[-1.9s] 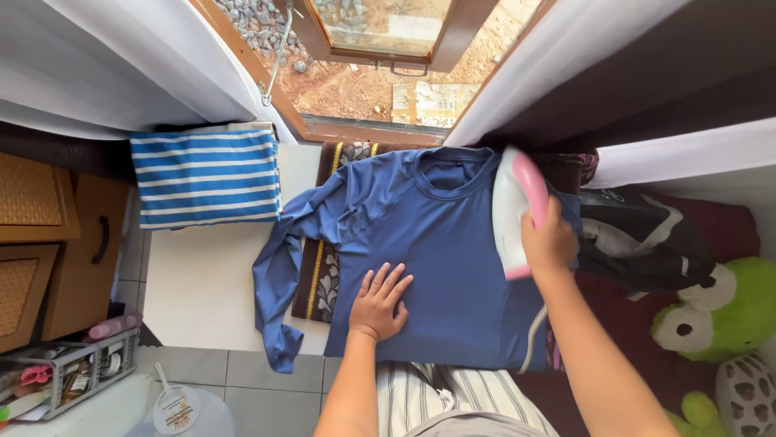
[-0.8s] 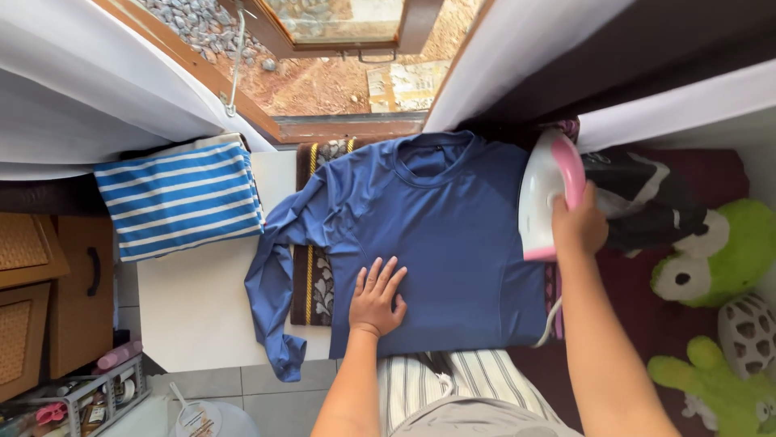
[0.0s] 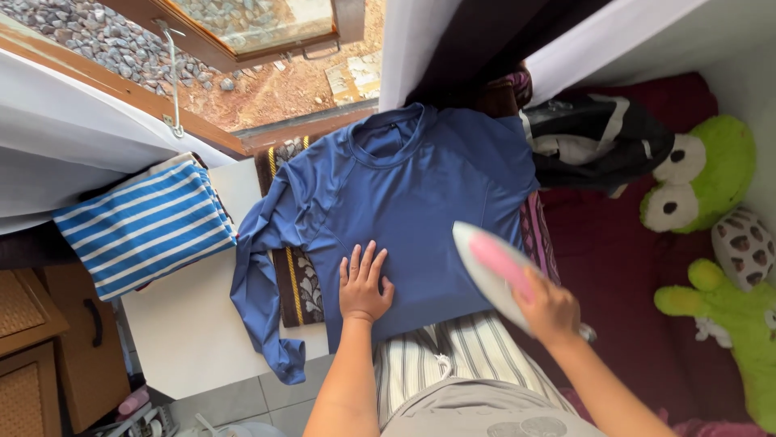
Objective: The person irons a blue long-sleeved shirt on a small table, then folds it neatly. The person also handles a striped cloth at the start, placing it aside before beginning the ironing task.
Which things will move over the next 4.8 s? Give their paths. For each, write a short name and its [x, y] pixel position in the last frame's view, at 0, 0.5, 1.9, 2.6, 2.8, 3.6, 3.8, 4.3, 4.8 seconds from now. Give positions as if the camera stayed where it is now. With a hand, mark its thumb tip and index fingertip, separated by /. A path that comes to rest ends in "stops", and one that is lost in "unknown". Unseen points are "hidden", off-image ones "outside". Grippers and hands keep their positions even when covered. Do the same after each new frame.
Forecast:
pink and white iron: [500, 274] [481, 265] [381, 242] [377, 227] [373, 223] [355, 186] [347, 188] [336, 157] [327, 165]
blue long-sleeved shirt: [418, 225] [418, 225] [419, 205] [404, 205] [389, 205] [410, 189] [405, 186] [392, 184] [351, 221]
left hand: [382, 279]/[382, 250] [379, 282]/[379, 255] [309, 299]/[308, 291] [265, 231]/[249, 213] [270, 234]/[255, 214] [280, 150]/[276, 155] [299, 147]/[287, 143] [293, 129]/[290, 132] [275, 165]/[270, 169]
right hand: [517, 285]/[526, 265] [497, 274]/[504, 255] [395, 242]/[401, 227] [389, 228]/[398, 206] [384, 224]/[393, 201] [367, 186]/[377, 171] [366, 191]/[369, 173] [346, 157]/[361, 138] [338, 166]/[343, 142]

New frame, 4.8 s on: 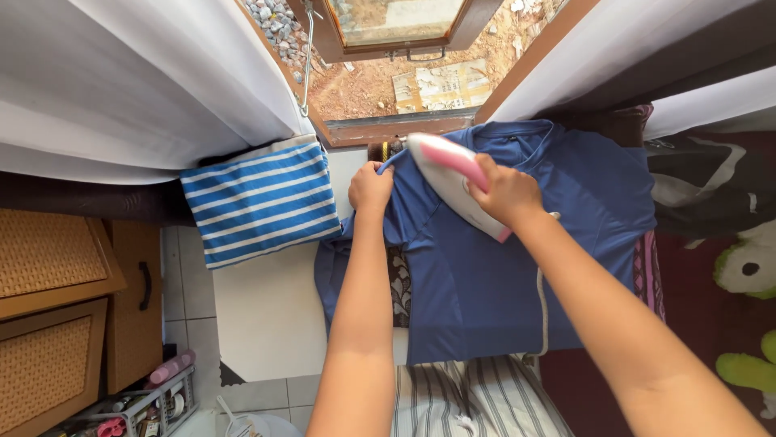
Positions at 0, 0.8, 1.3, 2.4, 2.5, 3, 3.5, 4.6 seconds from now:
pink and white iron: [456, 180] [475, 275] [592, 306] [576, 252] [570, 295] [594, 282] [573, 340] [582, 374]
blue long-sleeved shirt: [497, 249] [518, 232] [513, 240] [517, 249] stops
left hand: [390, 166]/[382, 170] [384, 164]/[375, 161] [400, 174]/[392, 150] [432, 276]/[425, 249] [429, 276]/[424, 248] [427, 275]/[425, 247] [426, 275]/[424, 247] [423, 277]/[419, 253]
right hand: [468, 184]/[479, 160] [470, 276]/[477, 253] [578, 295]/[594, 291] [548, 242]/[550, 218] [538, 289]/[539, 261] [567, 270]/[578, 243] [552, 338]/[550, 314] [560, 361]/[562, 343]

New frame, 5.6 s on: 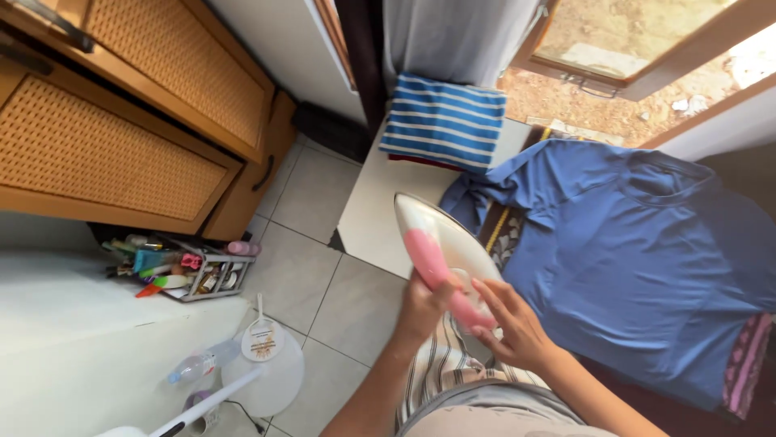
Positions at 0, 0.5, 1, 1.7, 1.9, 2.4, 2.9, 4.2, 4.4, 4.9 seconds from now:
pink and white iron: [444, 257] [374, 210] [381, 209] [394, 221] [381, 214] stops
blue long-sleeved shirt: [624, 261] [624, 261] [624, 261] [616, 282] [609, 280] [613, 274] [601, 272] outside outside [624, 273]
left hand: [455, 278]/[451, 264] [384, 236]/[376, 228] [395, 237]/[388, 237] [416, 263]/[388, 249] [474, 302]/[474, 279] [499, 291]/[488, 284] [488, 274]/[480, 268] [751, 65]/[751, 16] outside [526, 262]/[518, 239]
right hand: [476, 327]/[479, 283] [587, 290]/[588, 273] [653, 342]/[647, 329] [677, 390]/[710, 403] [674, 387]/[703, 400] [682, 392]/[690, 406] [665, 359]/[679, 360] outside outside [725, 348]/[713, 335]

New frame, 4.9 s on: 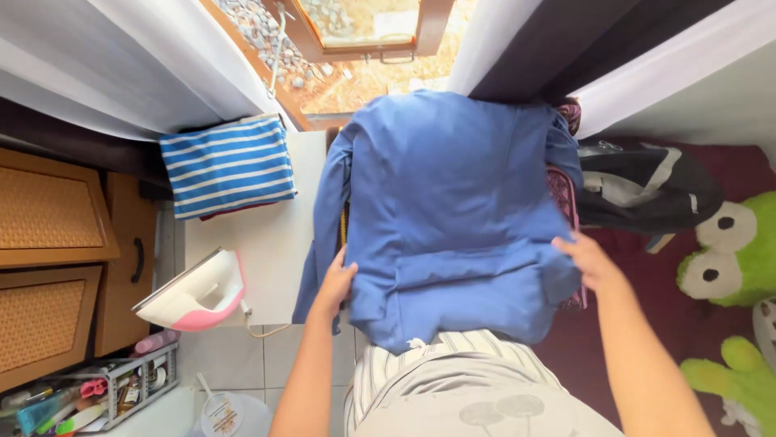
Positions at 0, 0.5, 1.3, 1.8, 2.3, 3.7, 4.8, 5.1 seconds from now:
blue long-sleeved shirt: [451, 218] [456, 209] [453, 173] [456, 182] [459, 181] [460, 183] [462, 179] [455, 179]
left hand: [357, 257]/[351, 236] [359, 279]/[355, 276] [342, 127]/[338, 128] [359, 248]/[345, 242] [417, 276]/[417, 255] [376, 286]/[393, 269] [430, 271]/[438, 245] [447, 266]/[454, 242]
right hand: [552, 240]/[545, 231] [567, 279]/[566, 280] [562, 128]/[561, 128] [555, 233]/[573, 227] [512, 262]/[519, 245] [551, 271]/[545, 261] [509, 255]/[508, 230] [507, 250]/[513, 232]

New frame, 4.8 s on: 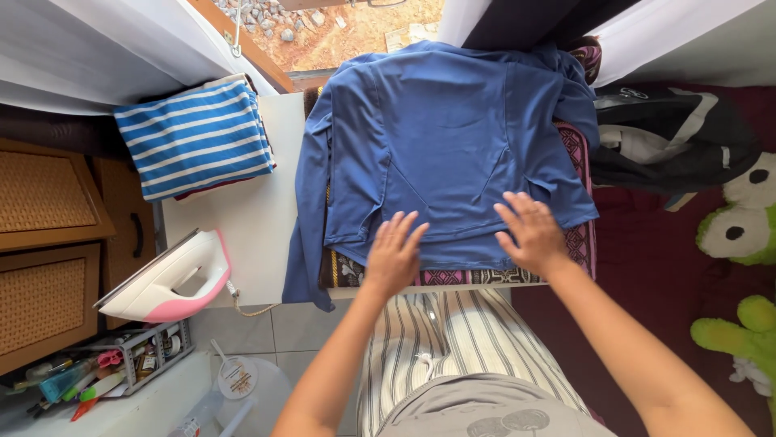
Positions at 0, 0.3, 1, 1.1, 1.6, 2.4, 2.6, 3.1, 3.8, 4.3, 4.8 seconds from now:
pink and white iron: [171, 280] [171, 280] [171, 280] [171, 280] [171, 280] [171, 280] [171, 280] [171, 280] [180, 280] [369, 202] [418, 199]
blue long-sleeved shirt: [445, 155] [438, 154] [438, 159] [438, 160] [441, 150] [448, 116] [432, 126] [416, 149] stops
left hand: [415, 253]/[423, 225] [434, 245]/[442, 219] [369, 244]/[381, 222] [371, 247]/[384, 227] [380, 240]/[392, 222] [452, 165]/[445, 133] [438, 218]/[433, 190] [270, 291]/[226, 311] [201, 296]/[185, 288] [382, 260]/[380, 229] [416, 217]/[395, 180]
right hand: [501, 234]/[500, 206] [499, 227]/[506, 207] [512, 236]/[521, 236] [513, 236]/[523, 234] [511, 219]/[528, 204] [464, 161]/[466, 129] [470, 212]/[473, 182] [462, 236]/[470, 210] [323, 304]/[313, 289] [372, 275]/[396, 252] [430, 214]/[433, 179]

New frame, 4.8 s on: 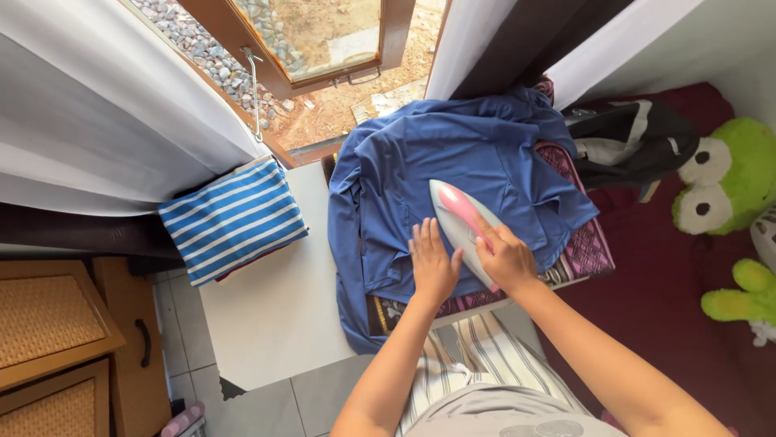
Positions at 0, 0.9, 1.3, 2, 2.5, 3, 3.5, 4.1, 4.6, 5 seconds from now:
pink and white iron: [466, 231] [486, 219] [496, 191] [512, 198] [510, 230] [503, 186] [477, 226] [468, 226] [491, 245] [526, 227]
left hand: [462, 250]/[435, 221] [469, 266]/[433, 230] [468, 265]/[432, 228] [468, 267]/[433, 230] [468, 267]/[433, 230] [466, 266]/[430, 229] [468, 264]/[427, 230] [465, 266]/[429, 229] [457, 267]/[420, 228] [454, 266]/[421, 226]
right hand: [478, 242]/[475, 211] [505, 229]/[496, 200] [509, 196]/[509, 164] [526, 208]/[528, 174] [527, 242]/[524, 210] [516, 194]/[519, 162] [499, 233]/[485, 208] [489, 232]/[474, 208] [511, 256]/[497, 231] [546, 235]/[541, 208]

